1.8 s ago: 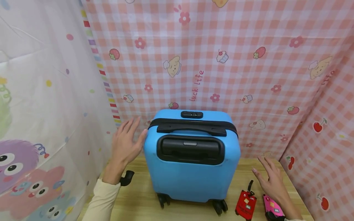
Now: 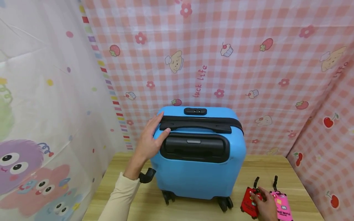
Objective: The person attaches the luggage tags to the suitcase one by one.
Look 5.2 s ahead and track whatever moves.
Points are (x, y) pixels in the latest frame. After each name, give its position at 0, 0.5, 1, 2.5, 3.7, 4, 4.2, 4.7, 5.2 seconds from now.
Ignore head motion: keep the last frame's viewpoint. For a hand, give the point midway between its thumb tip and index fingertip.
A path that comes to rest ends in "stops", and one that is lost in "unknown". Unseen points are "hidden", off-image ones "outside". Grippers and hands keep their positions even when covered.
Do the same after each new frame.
red luggage tag: (249, 203) (250, 203) hidden (256, 173) (235, 160) (220, 163) (212, 165) (201, 163) (193, 158)

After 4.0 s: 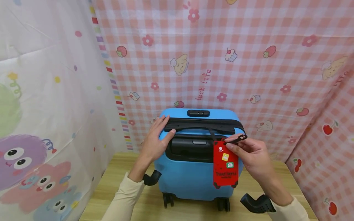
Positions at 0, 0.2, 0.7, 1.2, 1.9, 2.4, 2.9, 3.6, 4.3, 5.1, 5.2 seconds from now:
red luggage tag: (226, 164) (218, 165) (207, 163) (198, 159) (194, 153) (190, 156) (186, 156) (185, 154) (176, 150) stops
right hand: (224, 143) (216, 143) (202, 142) (193, 137) (187, 134) (186, 138) (185, 139) (185, 140) (182, 132) (185, 121) (185, 120)

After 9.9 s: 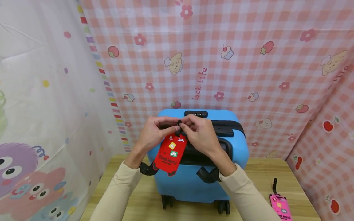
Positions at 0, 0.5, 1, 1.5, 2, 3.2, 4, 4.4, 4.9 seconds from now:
red luggage tag: (170, 153) (172, 154) (172, 154) (176, 154) stops
right hand: (179, 124) (179, 124) (178, 126) (176, 127) (176, 127) (181, 127) (183, 131) stops

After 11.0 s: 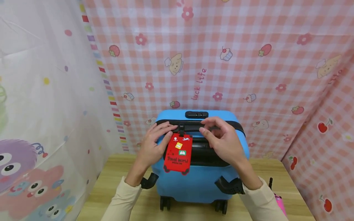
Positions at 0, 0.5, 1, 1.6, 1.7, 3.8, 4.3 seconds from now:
right hand: (199, 127) (238, 130) (261, 141) (273, 156) (274, 158) (277, 190) (274, 195)

